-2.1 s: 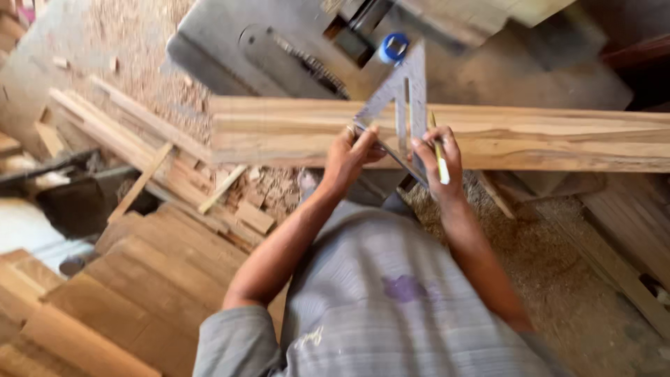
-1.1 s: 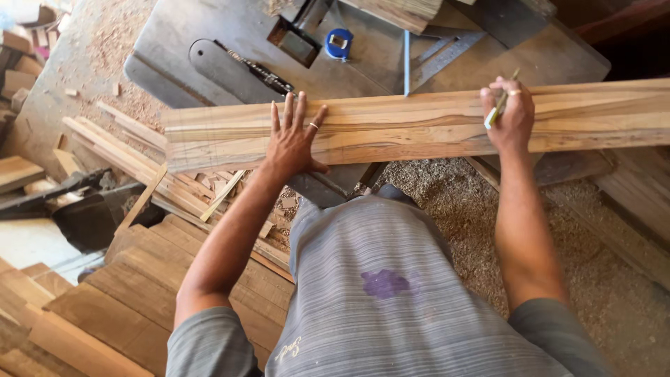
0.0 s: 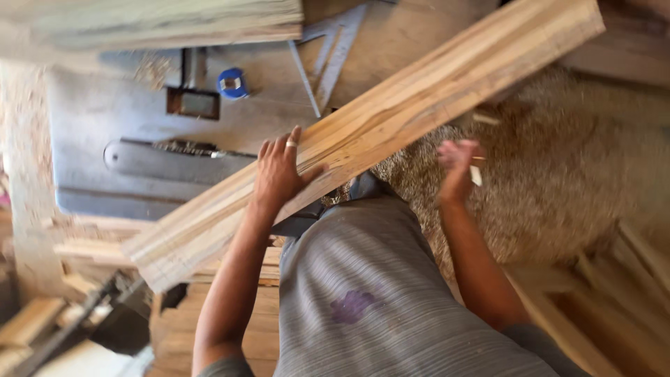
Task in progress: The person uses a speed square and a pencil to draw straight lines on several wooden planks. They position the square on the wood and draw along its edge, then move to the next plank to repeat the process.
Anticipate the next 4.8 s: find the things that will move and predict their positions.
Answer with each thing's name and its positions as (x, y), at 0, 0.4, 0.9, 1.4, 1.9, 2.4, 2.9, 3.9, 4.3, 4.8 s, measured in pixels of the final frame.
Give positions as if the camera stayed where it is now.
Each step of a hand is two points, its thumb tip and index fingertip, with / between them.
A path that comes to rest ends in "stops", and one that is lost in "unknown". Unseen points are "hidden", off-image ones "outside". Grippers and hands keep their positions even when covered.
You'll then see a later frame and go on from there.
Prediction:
yellow and white pencil: (474, 171) (411, 148) hidden hidden hidden (357, 119) hidden hidden (398, 159) (265, 52)
bundle of long wooden planks: (361, 136) (353, 131) (350, 133) (360, 133) (372, 140) (383, 156) (432, 142) (319, 161) (291, 143) (291, 138)
left hand: (327, 169)/(295, 127) (349, 124)/(319, 108) (355, 146)/(320, 127) (361, 158)/(351, 110) (374, 164)/(372, 128) (390, 187)/(390, 152) (438, 156)/(434, 116) (192, 292)/(183, 266) (155, 251)/(153, 232) (171, 250)/(184, 232)
right hand: (464, 138)/(455, 143) (405, 121)/(379, 122) (412, 122)/(384, 109) (390, 119)/(369, 120) (387, 116)/(373, 124) (381, 111)/(373, 122) (358, 119)/(352, 131) (354, 142)/(353, 151) (375, 169)/(377, 179) (258, 77)/(263, 56)

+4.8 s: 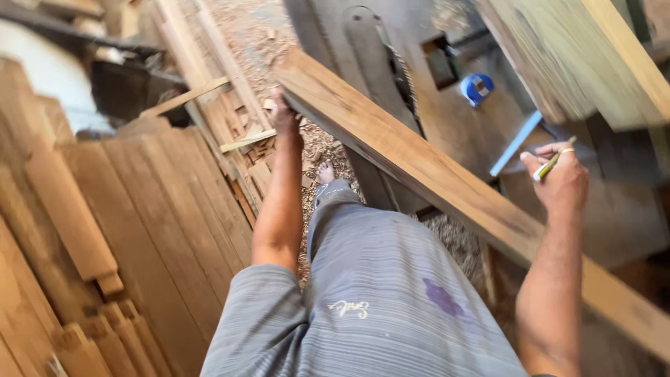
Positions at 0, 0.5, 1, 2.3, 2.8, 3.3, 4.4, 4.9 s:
metal speed square: (532, 147) (521, 146) (524, 135) hidden hidden (423, 116) (388, 119) (400, 133)
yellow and white pencil: (554, 159) (520, 133) (507, 147) hidden hidden hidden (393, 164) (450, 177)
bundle of long wooden planks: (461, 194) (479, 209) stops
left hand: (272, 91)/(286, 91) (288, 147)/(297, 147) (299, 137)/(305, 137) unknown
right hand: (524, 155)/(545, 154) (505, 139)/(518, 129) (494, 149)/(501, 140) unknown

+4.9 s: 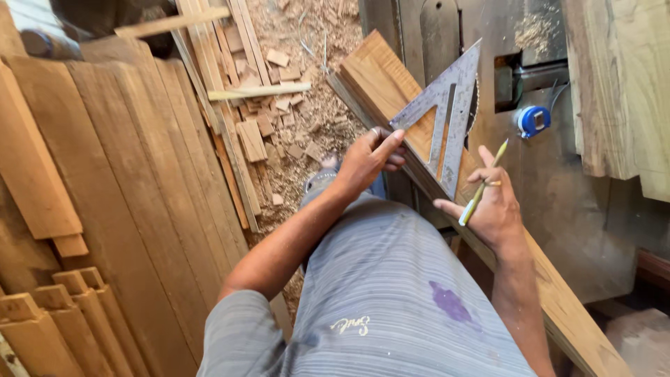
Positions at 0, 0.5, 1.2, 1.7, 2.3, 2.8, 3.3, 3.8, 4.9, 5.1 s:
metal speed square: (442, 118) (456, 125) (445, 128) (445, 127) (445, 127) (444, 129) (438, 132) (433, 131) (445, 128) (442, 124)
yellow and white pencil: (484, 182) (505, 199) (484, 156) (483, 158) (485, 157) (493, 143) (448, 109) (450, 100) (504, 122) (500, 125)
left hand: (398, 134)/(399, 145) (421, 158)/(414, 174) (414, 154)/(415, 159) (414, 156)/(414, 159) (417, 155)/(415, 160) (417, 157)/(412, 177) (414, 157)/(414, 177) (413, 155)/(415, 175) (418, 158)/(408, 174) (417, 156)/(410, 169)
right hand: (439, 204)/(479, 177) (466, 215)/(494, 196) (453, 160)/(475, 158) (453, 162)/(474, 157) (454, 162)/(476, 156) (465, 134)/(462, 120) (410, 119)/(413, 123) (408, 114)/(414, 120) (490, 103)/(490, 102) (474, 118)/(491, 109)

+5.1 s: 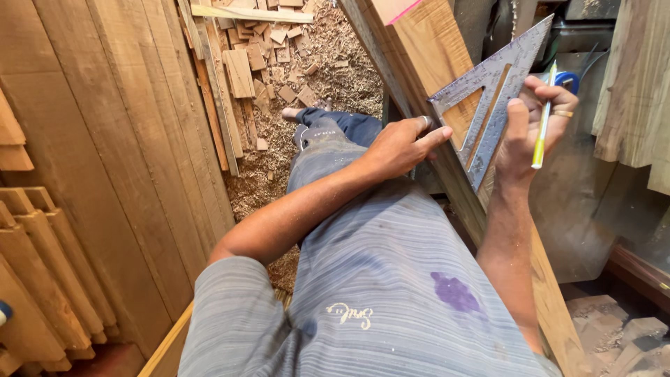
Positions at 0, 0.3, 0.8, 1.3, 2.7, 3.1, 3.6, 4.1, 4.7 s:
metal speed square: (485, 101) (486, 95) (485, 93) (482, 98) (473, 98) (470, 98) (480, 85) (477, 97) (472, 74)
yellow and white pencil: (544, 115) (544, 115) (544, 117) (551, 124) (496, 75) (478, 92) (459, 103) (548, 110) (519, 119)
left hand: (449, 132)/(432, 144) (447, 128)/(434, 139) (446, 126)/(437, 133) (446, 130)/(434, 142) (439, 125)/(438, 148) (438, 124)/(437, 147) (437, 123)/(436, 147) (443, 135)/(430, 149) (442, 123)/(429, 136)
right hand: (518, 101)/(540, 95) (512, 101)/(542, 93) (511, 100)/(541, 95) (513, 107)/(508, 93) (442, 80)/(452, 81) (450, 73)/(464, 82) (440, 87)/(443, 86) (551, 82)/(542, 79) (495, 100)/(510, 96)

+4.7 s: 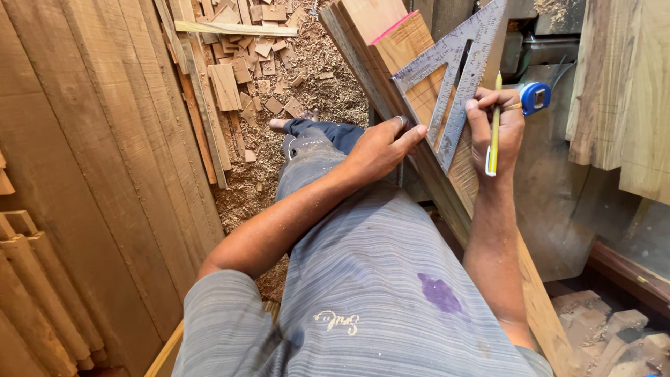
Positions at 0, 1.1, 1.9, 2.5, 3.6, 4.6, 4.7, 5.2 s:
metal speed square: (448, 82) (444, 85) (442, 85) (442, 82) (441, 81) (440, 63) (442, 63) (435, 72)
yellow and white pencil: (495, 124) (466, 56) (462, 48) (446, 56) (498, 76) (476, 95) (478, 95) (465, 44)
left hand: (423, 130)/(411, 142) (422, 132)/(407, 147) (420, 132)/(402, 145) (417, 129)/(409, 144) (418, 130)/(398, 142) (415, 117)/(399, 128) (415, 117)/(400, 128) (412, 119)/(406, 141)
right hand: (471, 105)/(485, 102) (415, 63)/(419, 63) (410, 63)/(417, 64) (402, 70)/(406, 66) (501, 52)/(501, 49) (468, 77)/(481, 75) (469, 75)/(482, 74) (424, 49)/(421, 50)

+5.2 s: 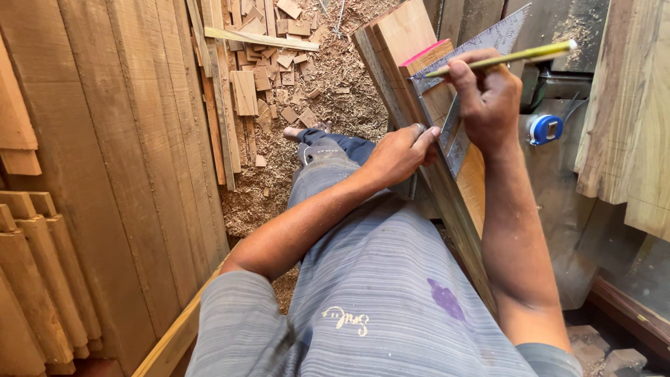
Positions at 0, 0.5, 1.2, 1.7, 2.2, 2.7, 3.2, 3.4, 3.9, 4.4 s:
metal speed square: (464, 86) (457, 83) (460, 94) (462, 83) (483, 81) (483, 75) (476, 81) (480, 84) (511, 173) (521, 242)
yellow and white pencil: (499, 61) (488, 46) (549, 39) (588, 241) (518, 260) (513, 254) (519, 269) (514, 287) (485, 286) (452, 303)
left hand: (437, 130)/(428, 151) (433, 129)/(428, 151) (433, 132)/(428, 152) (451, 119)/(435, 130) (449, 116)/(441, 118) (450, 108)/(445, 110) (448, 112)/(440, 115) (447, 113)/(440, 105) (513, 160)/(510, 150) (532, 237)/(523, 224)
right hand: (458, 62)/(455, 63) (447, 54)/(452, 53) (507, 37)/(504, 40) (573, 217)/(572, 216) (512, 240)/(506, 236) (505, 234)/(504, 231) (516, 246)/(509, 237) (512, 261)/(508, 253) (493, 269)/(491, 265) (475, 289)/(470, 279)

